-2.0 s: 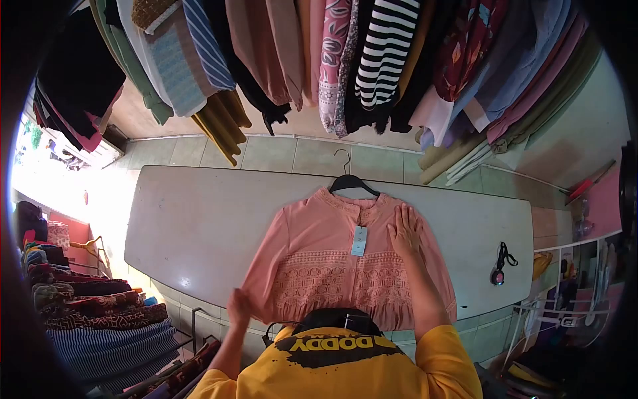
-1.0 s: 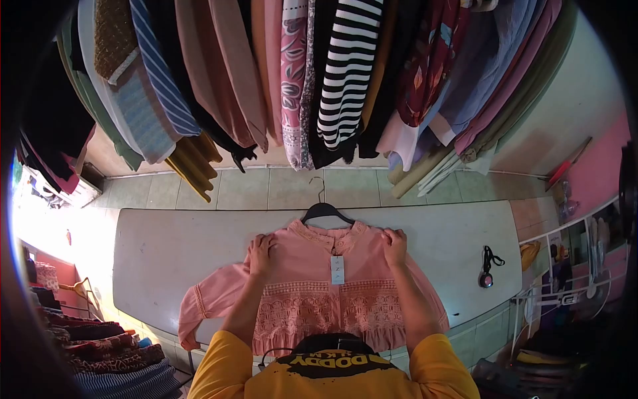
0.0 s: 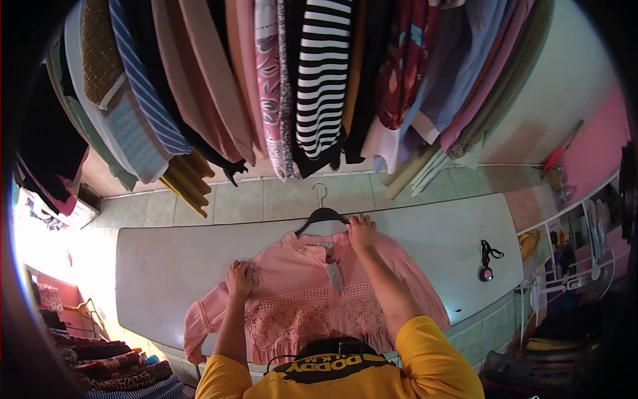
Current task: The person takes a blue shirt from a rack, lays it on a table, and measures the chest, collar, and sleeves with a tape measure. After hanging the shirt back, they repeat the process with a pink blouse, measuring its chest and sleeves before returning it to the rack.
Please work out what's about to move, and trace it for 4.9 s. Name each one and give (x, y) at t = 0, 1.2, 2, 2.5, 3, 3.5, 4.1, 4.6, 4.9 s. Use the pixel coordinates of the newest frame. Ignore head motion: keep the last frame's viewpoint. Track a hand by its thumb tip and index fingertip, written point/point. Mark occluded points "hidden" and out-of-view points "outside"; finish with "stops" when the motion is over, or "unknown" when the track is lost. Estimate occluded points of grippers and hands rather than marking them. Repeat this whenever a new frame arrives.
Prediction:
pink lace blouse on a black hanger: (319, 292) (333, 299) stops
retractable tape measure with black strap: (485, 272) (485, 272) (485, 272) (492, 280) (496, 290) (339, 304) (385, 258) (408, 241) (408, 241)
left hand: (249, 268)/(247, 267) (257, 354)/(249, 344) (286, 348)/(265, 329) (286, 346)/(265, 328) (276, 342)/(262, 330) (329, 306)/(331, 304) (257, 255)/(242, 252) stops
right hand: (347, 227)/(352, 220) (407, 346)/(419, 335) (471, 286)/(482, 277) (497, 277)/(505, 276) (498, 282)/(494, 278) (327, 309)/(333, 298) (377, 259)/(378, 256) (402, 241)/(402, 239) (401, 242)/(402, 240)

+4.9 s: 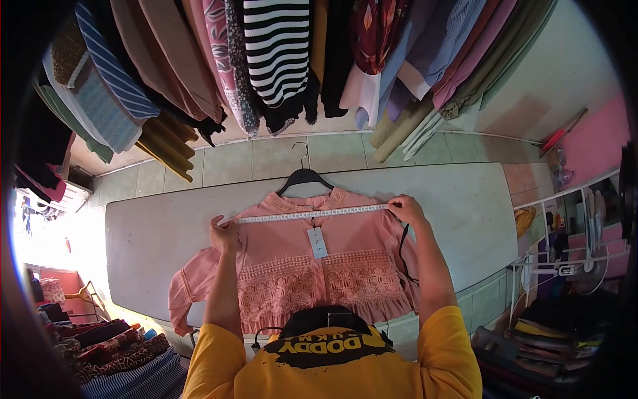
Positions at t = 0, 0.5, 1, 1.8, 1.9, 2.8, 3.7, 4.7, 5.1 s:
pink lace blouse on a black hanger: (315, 261) (315, 261) (315, 261) (315, 261) (329, 263) (366, 262) (393, 256) (425, 260) (425, 260)
retractable tape measure with black strap: (395, 205) (371, 207) (412, 267) (441, 318) (432, 307) (489, 276) (500, 253) (417, 261) (421, 273)
left hand: (235, 220)/(222, 218) (258, 215)/(251, 210) (275, 273)/(265, 250) (310, 246)/(295, 226) (344, 241)/(332, 219) (378, 210)/(380, 200) (366, 197)/(362, 194) (398, 255)/(397, 253) (366, 197)/(365, 195)
right hand: (388, 206)/(389, 204) (361, 211)/(363, 197) (427, 257)/(424, 254) (432, 316)/(436, 309) (421, 306)/(424, 300) (483, 276)/(487, 274) (495, 249)/(498, 250) (414, 263)/(416, 253) (419, 273)/(418, 263)

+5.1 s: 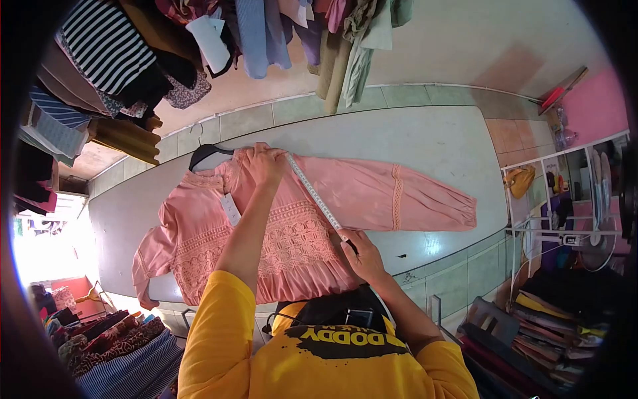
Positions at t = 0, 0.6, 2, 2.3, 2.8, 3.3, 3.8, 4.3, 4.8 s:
pink lace blouse on a black hanger: (267, 225) (267, 225) (259, 236) (261, 221) (272, 214) (258, 224) stops
retractable tape measure with black strap: (349, 243) (344, 253) (489, 235) (482, 197) (470, 190) (405, 203) (445, 193) (489, 190) (489, 189)
left hand: (282, 155)/(281, 153) (283, 157)/(283, 154) (305, 204)/(293, 183) (312, 183)/(292, 157) (335, 178)/(322, 154) (363, 196)/(362, 193) (283, 164)/(281, 162) stops
right hand: (344, 244)/(344, 231) (339, 258)/(340, 241) (484, 226)/(484, 224) (476, 190)/(480, 190) (460, 188)/(469, 177) (401, 206)/(405, 195) (441, 191)/(440, 186) (481, 191)/(481, 190) (482, 190)/(482, 186)

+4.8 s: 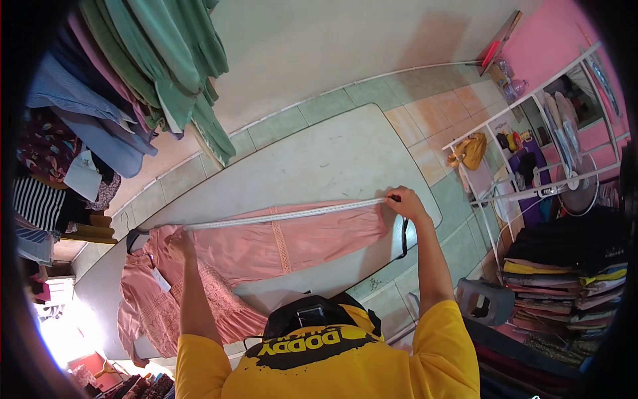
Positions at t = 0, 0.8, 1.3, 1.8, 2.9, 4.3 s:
pink lace blouse on a black hanger: (173, 289) (181, 290) (180, 286) (183, 286) (183, 286) (165, 308)
retractable tape measure with black strap: (394, 199) (358, 253) (314, 270) (325, 250) (337, 258) (269, 287)
left hand: (185, 231)/(183, 232) (264, 234)/(253, 230) (291, 252)/(296, 236) (315, 251)/(315, 249) (297, 213)/(294, 214) (147, 331)/(135, 327)
right hand: (385, 202)/(387, 195) (352, 256)/(353, 237) (306, 274)/(304, 255) (320, 253)/(324, 236) (329, 258)/(327, 245) (264, 286)/(261, 265)

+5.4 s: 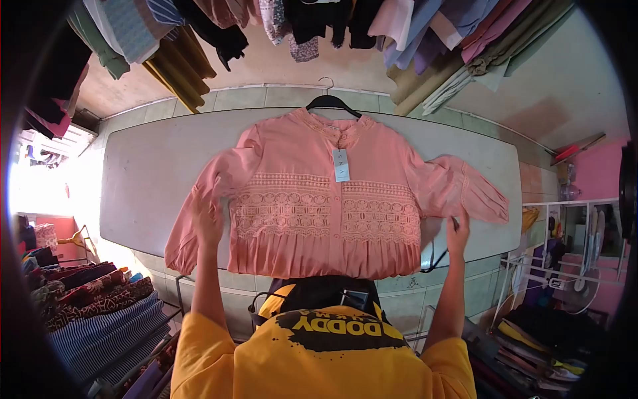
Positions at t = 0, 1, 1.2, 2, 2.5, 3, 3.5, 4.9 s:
pink lace blouse on a black hanger: (327, 198) (329, 199) (332, 197) (342, 197) (342, 195) (341, 196) (340, 188) (340, 188)
retractable tape measure with black strap: (455, 225) (416, 269) (429, 240) (442, 223) (426, 238) (439, 252) (433, 212) (367, 230)
left hand: (221, 205)/(214, 191) (236, 254)/(231, 253) (239, 243)/(235, 241) (245, 233)/(243, 232) (258, 247)/(256, 246) (253, 251)/(250, 243) (274, 242)/(262, 214) (245, 201)/(242, 201)
right hand: (451, 218)/(458, 204) (408, 268)/(410, 261) (424, 233)/(424, 230) (436, 220)/(439, 218) (423, 240)/(424, 235) (432, 247)/(438, 244) (427, 218)/(436, 193) (359, 234)/(365, 228)

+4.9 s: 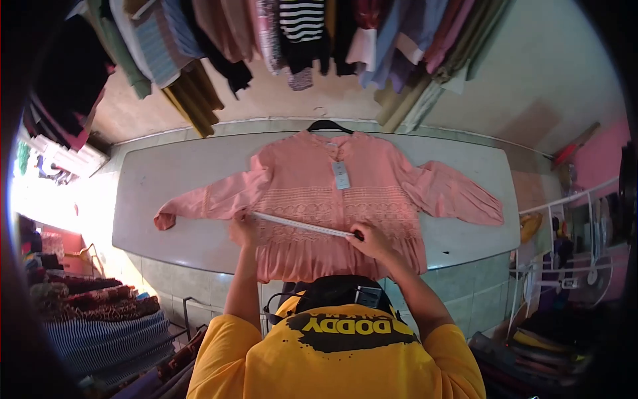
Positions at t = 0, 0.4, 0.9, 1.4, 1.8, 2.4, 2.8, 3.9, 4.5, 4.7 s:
pink lace blouse on a black hanger: (333, 203) (333, 203) (333, 203) (333, 203) (333, 203) (338, 203) (332, 216) (294, 199) (302, 203) (304, 203)
retractable tape measure with black strap: (357, 235) (422, 209) (430, 211) (432, 210) (359, 232) (427, 277) (446, 265) (393, 210) (412, 256) (402, 252)
left hand: (247, 213)/(245, 213) (247, 213)/(245, 211) (247, 213)/(245, 211) (245, 212)/(244, 214) (343, 232)/(342, 229) (286, 148)/(278, 139) (258, 176)/(258, 180) (226, 278)/(218, 272) (203, 240)/(202, 242) (211, 242)/(209, 245)
right hand: (349, 238)/(354, 233) (417, 208)/(418, 207) (424, 212)/(423, 211) (424, 212)/(426, 208) (352, 239)/(355, 218) (414, 271)/(434, 267) (446, 240)/(449, 243) (385, 209)/(394, 192) (403, 255)/(411, 249) (396, 249)/(403, 247)

